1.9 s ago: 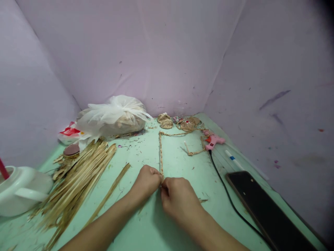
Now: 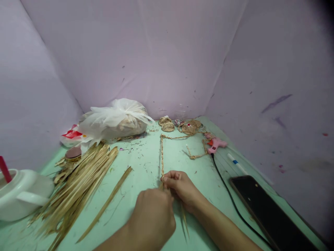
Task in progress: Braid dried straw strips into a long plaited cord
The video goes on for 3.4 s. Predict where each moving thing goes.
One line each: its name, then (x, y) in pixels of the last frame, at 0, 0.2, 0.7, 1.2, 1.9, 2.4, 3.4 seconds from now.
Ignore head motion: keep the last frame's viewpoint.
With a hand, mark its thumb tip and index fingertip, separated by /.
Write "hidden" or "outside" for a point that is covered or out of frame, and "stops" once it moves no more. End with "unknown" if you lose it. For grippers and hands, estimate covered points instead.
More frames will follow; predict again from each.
left hand: (168, 197)/(170, 200) (162, 176)/(164, 179) (163, 189)/(160, 191) (164, 192)/(162, 194) (165, 189)/(162, 193) (163, 186)/(159, 192) (170, 195)/(166, 206)
right hand: (162, 180)/(165, 182) (163, 180)/(165, 184) (173, 186)/(168, 186) (169, 201)/(164, 198) (173, 176)/(175, 182) (165, 184)/(167, 194) (163, 184)/(163, 190)

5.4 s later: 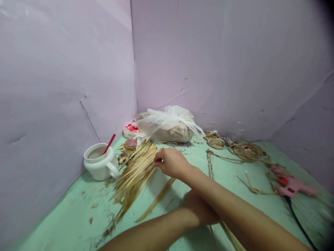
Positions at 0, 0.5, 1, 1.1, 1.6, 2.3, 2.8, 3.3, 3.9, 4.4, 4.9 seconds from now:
braided straw cord: hidden hidden (216, 191) (217, 188) (222, 187) (219, 189) (221, 190) (222, 190) (222, 190) (224, 188) (222, 187)
dried straw strip: hidden (152, 174) outside outside outside outside outside outside outside outside hidden
right hand: (160, 162)/(157, 163) (162, 154)/(164, 155) (245, 195)/(245, 197) (247, 206)/(248, 209) (225, 209)/(222, 206) (228, 211)/(228, 213) (225, 212)/(225, 218) (237, 228)/(221, 225) (234, 222)/(224, 211) (232, 217)/(227, 212) (225, 207)/(225, 213)

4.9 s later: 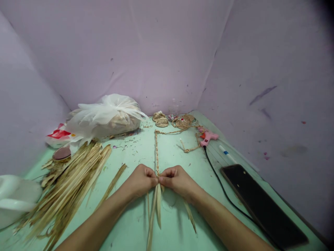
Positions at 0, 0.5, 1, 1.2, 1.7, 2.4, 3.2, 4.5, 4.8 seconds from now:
left hand: (157, 182)/(154, 186) (155, 183)/(154, 191) (162, 206)/(167, 203) (167, 197)/(166, 202) (167, 187)/(165, 183) (159, 180)/(155, 188) (165, 181)/(159, 190) (163, 184)/(157, 190) (163, 184)/(157, 190)
right hand: (159, 180)/(161, 184) (159, 179)/(160, 183) (158, 179)/(158, 182) (157, 180)/(161, 185) (156, 178)/(160, 184) (162, 178)/(159, 182) (169, 203)/(158, 191) (168, 186)/(167, 192) (179, 169)/(174, 168)

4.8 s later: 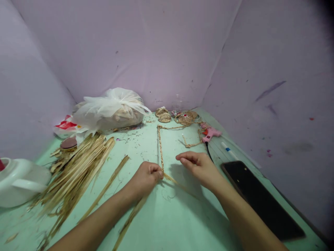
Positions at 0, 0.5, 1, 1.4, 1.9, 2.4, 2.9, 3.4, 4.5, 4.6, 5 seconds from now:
left hand: (163, 175)/(158, 180) (164, 175)/(164, 184) (160, 193)/(164, 187) (157, 167)/(158, 167) (159, 180)/(157, 183) (162, 181)/(160, 184) (163, 181)/(160, 184) (160, 181)/(158, 187) (166, 179)/(165, 185) (163, 182)/(161, 188) (160, 184)/(158, 187)
right hand: (180, 161)/(174, 160) (163, 174)/(165, 181) (162, 173)/(162, 177) (162, 173)/(165, 178) (167, 178)/(163, 182) (167, 189)/(163, 190) (172, 168)/(171, 166) (164, 179)/(164, 182) (162, 180)/(164, 182) (164, 181)/(164, 182) (172, 187)/(169, 190)

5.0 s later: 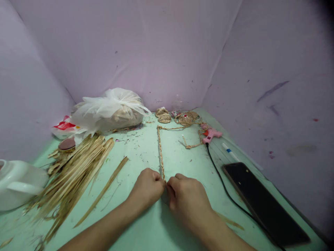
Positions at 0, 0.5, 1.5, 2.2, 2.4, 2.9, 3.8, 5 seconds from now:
left hand: (160, 187)/(157, 190) (164, 188)/(163, 191) (157, 185)/(153, 195) (168, 203)/(166, 209) (160, 174)/(160, 174) (160, 183)/(157, 190) (164, 191)/(161, 193) (163, 217)/(170, 202)
right hand: (172, 190)/(169, 193) (166, 207)/(166, 210) (163, 181)/(163, 186) (160, 180)/(161, 184) (160, 179)/(164, 186) (168, 183)/(165, 188) (167, 189)/(171, 199) (161, 183)/(163, 188)

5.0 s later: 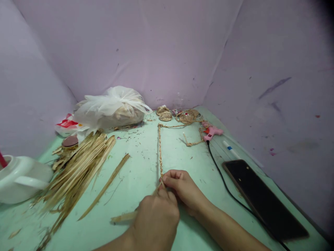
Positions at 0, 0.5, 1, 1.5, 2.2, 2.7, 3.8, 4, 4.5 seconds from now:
braided straw cord: (161, 158) (161, 157) (162, 158) (163, 158) (165, 168) hidden (162, 159) stops
dried straw strip: hidden hidden hidden hidden (106, 169) (193, 186) (176, 216) (167, 216) (157, 216)
left hand: (164, 211)/(171, 197) (167, 180)/(166, 187) (161, 188)/(160, 192) (167, 189)/(168, 188) (166, 190)/(169, 184) unknown
right hand: (162, 179)/(164, 183) (161, 180)/(164, 184) (175, 186)/(173, 192) (144, 147)/(148, 150) (112, 141)/(113, 142) (155, 152)/(159, 152) (171, 182)/(170, 185) (168, 184)/(167, 190) (169, 187)/(168, 188)

